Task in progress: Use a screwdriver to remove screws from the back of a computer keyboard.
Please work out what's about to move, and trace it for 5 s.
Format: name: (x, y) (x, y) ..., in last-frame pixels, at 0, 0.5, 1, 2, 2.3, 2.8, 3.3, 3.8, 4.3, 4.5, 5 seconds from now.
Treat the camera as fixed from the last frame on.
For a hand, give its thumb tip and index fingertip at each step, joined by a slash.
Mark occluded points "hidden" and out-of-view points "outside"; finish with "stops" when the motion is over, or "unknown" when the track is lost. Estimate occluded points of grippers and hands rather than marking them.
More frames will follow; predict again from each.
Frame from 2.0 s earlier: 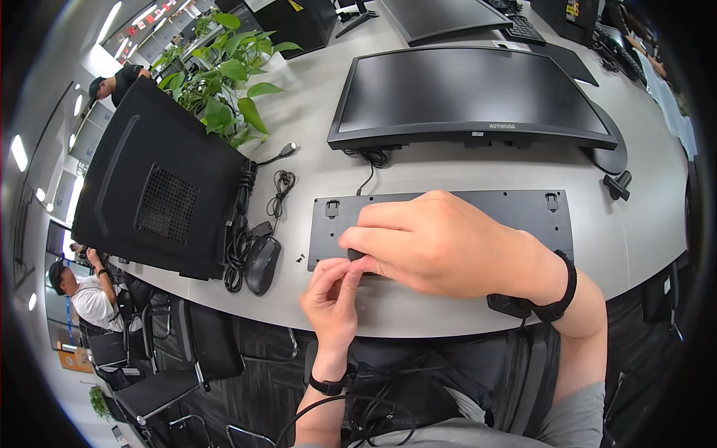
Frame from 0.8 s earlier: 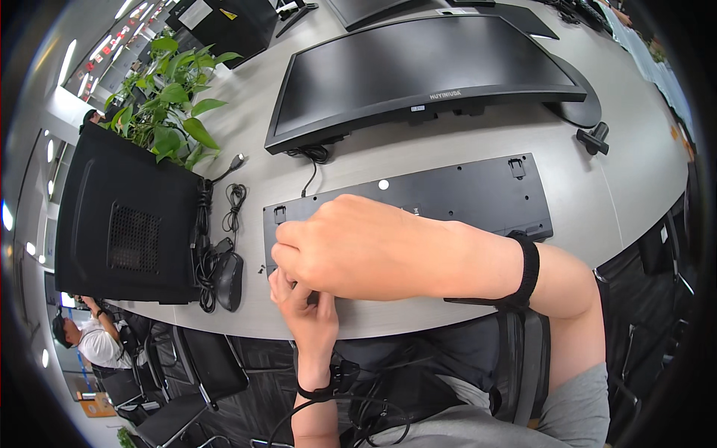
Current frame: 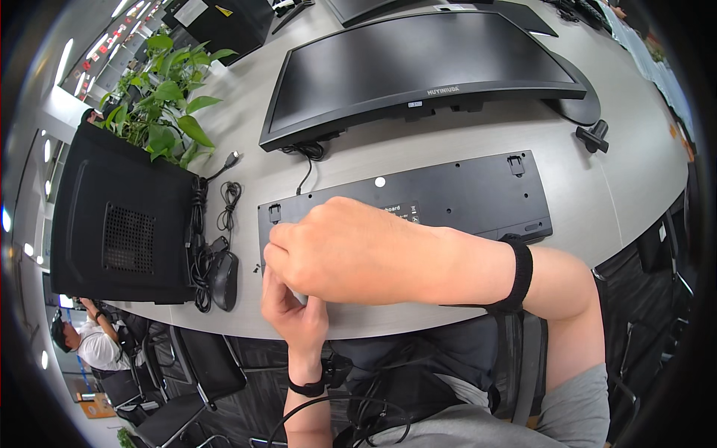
black-handled screwdriver: hidden hidden hidden hidden hidden hidden hidden hidden (298, 279) (319, 260) (319, 271)
left hand: (316, 274)/(309, 268) (312, 264)/(307, 260) (313, 269)/(314, 274) (310, 264)/(303, 271) (314, 267)/(311, 272) (306, 262)/(299, 269) (311, 265)/(302, 274) (317, 266)/(312, 275) (347, 263)/(333, 243) (363, 266)/(333, 233) (356, 257)/(344, 252)
right hand: (308, 268)/(306, 255) (303, 267)/(298, 255) (299, 276)/(302, 258) (301, 269)/(299, 257) (308, 272)/(304, 262) (303, 265)/(303, 257) (304, 277)/(299, 269) (315, 273)/(306, 267) (348, 264)/(335, 256) (363, 243)/(351, 234) (328, 259)/(349, 252)

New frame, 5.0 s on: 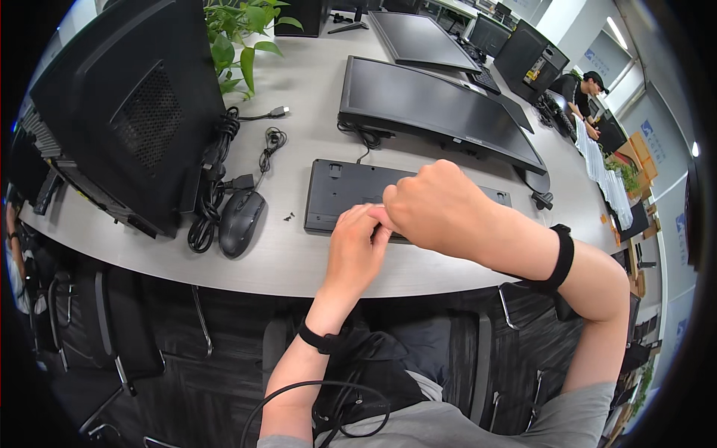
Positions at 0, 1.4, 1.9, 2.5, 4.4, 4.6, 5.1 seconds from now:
black-handled screwdriver: (378, 226) (393, 202) (386, 212) (386, 204) (402, 204) (404, 209) (475, 150)
left hand: (393, 228)/(387, 221) (389, 212)/(389, 204) (375, 205)/(378, 197) (380, 214)/(377, 206) (377, 225)/(378, 211) (372, 222)/(371, 203) (279, 227)/(280, 212)
right hand: (392, 216)/(417, 212) (420, 208)/(416, 203) (414, 204)/(417, 202) (403, 204)/(406, 194) (393, 221)/(405, 208) (396, 218)/(401, 204) (462, 150)/(469, 145)

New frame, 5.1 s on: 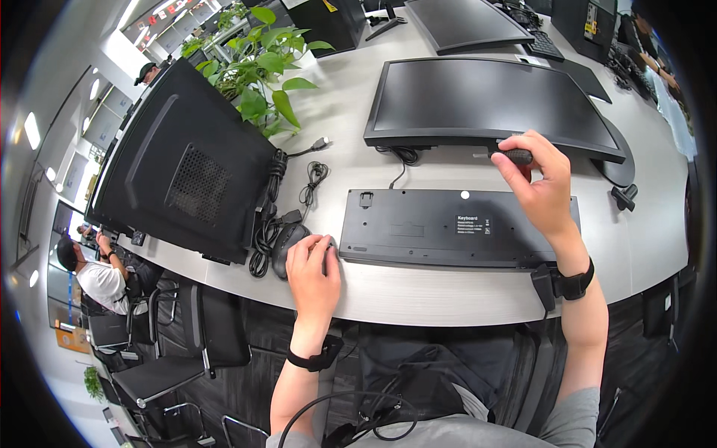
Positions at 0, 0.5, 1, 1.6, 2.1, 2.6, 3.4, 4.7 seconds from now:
black-handled screwdriver: (510, 157) (534, 156) (587, 147) (509, 239) (504, 251) (505, 252) (494, 258) (488, 249)
small black screw: hidden hidden hidden (443, 268) (443, 267) (441, 266) (428, 262) (427, 261)
left hand: (329, 252)/(327, 239) (322, 246)/(321, 242) (399, 255)/(398, 245) (437, 267)/(440, 259) (435, 265)/(436, 262) (434, 262)/(435, 260) (424, 258)/(427, 257) (426, 259)/(427, 254)
right hand: (494, 159)/(501, 152) (519, 156)/(526, 149) (577, 149)/(576, 138) (500, 255)/(498, 237) (491, 266)/(492, 245) (491, 266)/(493, 247) (488, 275)/(487, 257) (485, 259)/(490, 245)

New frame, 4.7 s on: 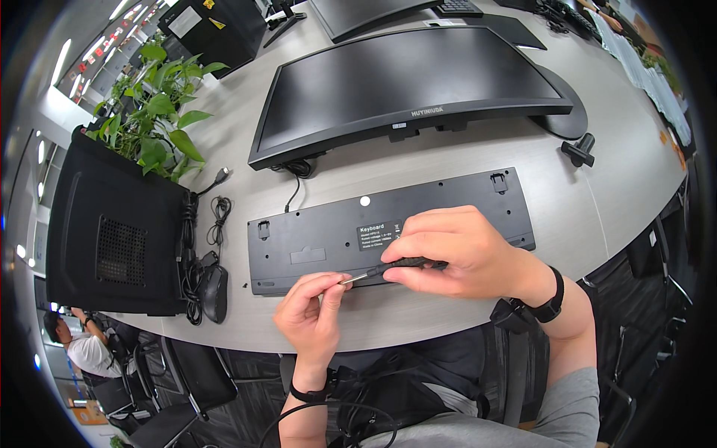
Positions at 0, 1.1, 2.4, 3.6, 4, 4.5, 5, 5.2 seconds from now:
black-handled screwdriver: (395, 267) (362, 255) (374, 256) (366, 260) (363, 268) (363, 264) (372, 263) (365, 258)
left hand: (337, 282)/(337, 276) (381, 267)/(378, 262) (369, 272)/(369, 262) (368, 279)/(367, 270) (372, 284)/(368, 274) (371, 270)/(360, 259) (381, 267)/(380, 255) (381, 269)/(382, 253)
right hand: (395, 278)/(396, 261) (353, 276)/(367, 251) (360, 278)/(366, 249) (356, 284)/(357, 251) (356, 291)/(356, 260) (358, 289)/(359, 260) (370, 275)/(363, 252) (377, 274)/(359, 252)

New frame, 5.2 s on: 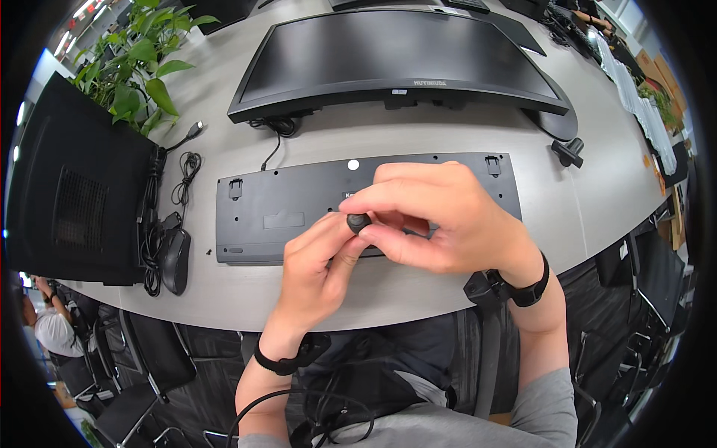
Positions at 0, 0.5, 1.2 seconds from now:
black-handled screwdriver: (357, 223) (378, 233) (368, 225)
right hand: (367, 243)/(352, 214) (368, 258)/(359, 229) (360, 247)/(357, 216)

